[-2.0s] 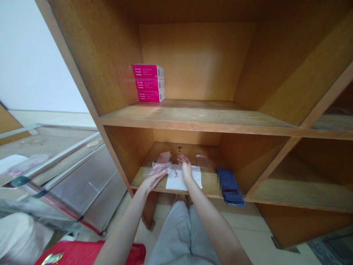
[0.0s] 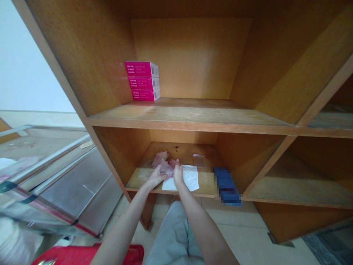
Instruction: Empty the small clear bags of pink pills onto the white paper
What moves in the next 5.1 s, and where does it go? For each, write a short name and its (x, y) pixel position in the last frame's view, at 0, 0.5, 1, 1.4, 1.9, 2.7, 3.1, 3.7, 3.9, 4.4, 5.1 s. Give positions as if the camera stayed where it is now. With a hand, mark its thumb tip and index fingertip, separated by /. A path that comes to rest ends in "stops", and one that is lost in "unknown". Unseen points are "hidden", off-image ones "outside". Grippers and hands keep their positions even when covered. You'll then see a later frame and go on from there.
left hand: (171, 176)/(169, 165) (171, 173)/(170, 164) (171, 172)/(170, 164) (171, 171)/(171, 167) (172, 171)/(172, 166) (171, 173)/(171, 166) (172, 172)/(172, 167) (171, 171)/(171, 167) (169, 171)/(170, 166) (164, 170)/(165, 165) (165, 170)/(165, 166)

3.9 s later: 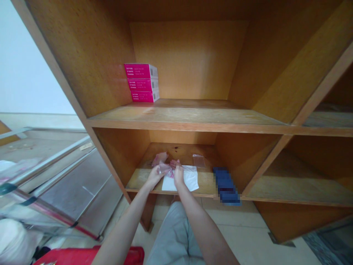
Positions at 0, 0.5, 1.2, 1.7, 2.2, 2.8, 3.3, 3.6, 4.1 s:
small clear zip bag: (164, 169) (160, 169) (160, 170) (160, 170) (160, 170) (158, 169) (166, 173) (168, 173) (170, 183)
left hand: (169, 171)/(169, 166) (164, 170)/(164, 165) (164, 171)/(165, 167) (164, 171)/(164, 166) (164, 171)/(165, 166) (161, 169)/(161, 165) (165, 175)/(161, 164) (164, 177)/(160, 166) (166, 178)/(168, 175)
right hand: (179, 161)/(171, 162) (178, 161)/(171, 161) (177, 161)/(170, 162) (177, 161)/(170, 162) (177, 161)/(170, 162) (174, 163)/(174, 162) (176, 172)/(174, 174) (180, 171)/(178, 173) (180, 171)/(179, 175)

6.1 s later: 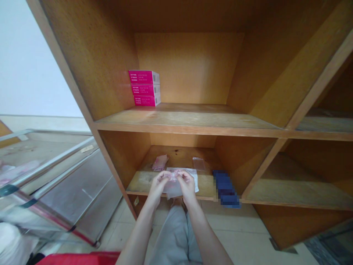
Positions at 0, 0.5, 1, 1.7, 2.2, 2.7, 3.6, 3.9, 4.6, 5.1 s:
small clear zip bag: (173, 185) (173, 186) (173, 182) (174, 172) (197, 159) (198, 162) stops
left hand: (172, 177)/(172, 177) (173, 176)/(173, 177) (171, 176)/(172, 177) (170, 180)/(170, 175) (163, 173)/(163, 170) (166, 181)/(167, 175) (166, 183)/(167, 176) (166, 183)/(167, 176) (166, 183)/(167, 176) (162, 168)/(162, 163)
right hand: (177, 175)/(176, 177) (175, 176)/(174, 176) (179, 174)/(176, 176) (184, 170)/(185, 163) (199, 161)/(199, 159) (199, 163)/(199, 163) stops

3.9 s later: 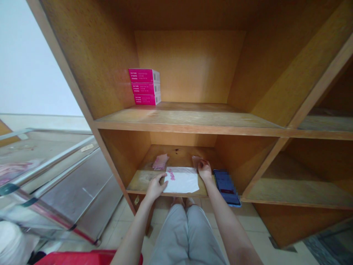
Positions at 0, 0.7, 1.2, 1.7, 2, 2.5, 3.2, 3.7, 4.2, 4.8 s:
small clear zip bag: (161, 161) (161, 161) (161, 161) (162, 159) (154, 157) (157, 168) (153, 171) (155, 172) stops
left hand: (166, 182)/(167, 175) (166, 182)/(167, 175) (162, 167)/(162, 162) (161, 162)/(162, 161) (149, 158)/(149, 155) (150, 169)/(150, 167) (149, 168)/(150, 166) (156, 172)/(156, 172) (159, 172)/(159, 172) (158, 172)/(156, 175)
right hand: (201, 163)/(199, 162) (201, 164)/(199, 161) (201, 164)/(199, 162) (201, 164)/(199, 162) (201, 164)/(199, 162) (200, 164)/(196, 159) (160, 169)/(159, 169) (159, 170)/(158, 171) (161, 170)/(158, 172) (163, 166)/(164, 167)

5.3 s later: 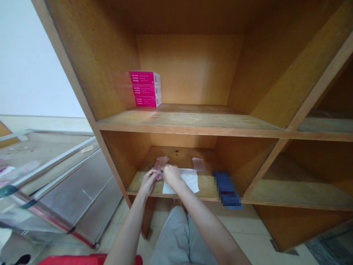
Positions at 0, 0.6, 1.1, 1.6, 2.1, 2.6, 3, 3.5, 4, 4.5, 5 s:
small clear zip bag: (158, 174) (158, 167) (157, 171) (157, 172) (157, 172) (158, 172) (158, 172) (160, 172) (167, 173) stops
left hand: (159, 173)/(159, 174) (155, 171)/(154, 168) (160, 176)/(160, 170) (161, 177)/(160, 165) (161, 177)/(160, 165) (160, 175)/(160, 165) (161, 175)/(161, 166) (165, 177)/(164, 167) (171, 176)/(170, 167) stops
right hand: (164, 171)/(161, 172) (163, 164)/(162, 165) (163, 173)/(162, 169) (163, 174)/(161, 169) (163, 176)/(161, 170) (169, 168)/(168, 167) (181, 165)/(178, 162) (181, 165)/(176, 162) stops

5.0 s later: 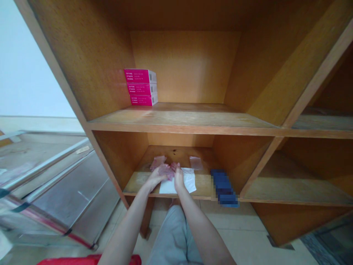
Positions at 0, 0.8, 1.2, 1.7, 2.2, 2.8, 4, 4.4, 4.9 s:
small clear zip bag: (167, 172) (169, 172) (168, 171) (156, 171) (156, 172) (161, 170) (170, 184) stops
left hand: (170, 176)/(169, 167) (173, 179)/(172, 167) (171, 177)/(170, 166) (160, 174)/(159, 165) (159, 174)/(158, 165) (160, 176)/(163, 168) (164, 176)/(165, 177) stops
right hand: (179, 164)/(171, 163) (178, 164)/(172, 164) (179, 164)/(171, 164) (177, 165)/(173, 163) (179, 163)/(179, 164) (167, 172)/(170, 172) (173, 171)/(173, 171) (175, 173)/(176, 179) (176, 175)/(178, 180)

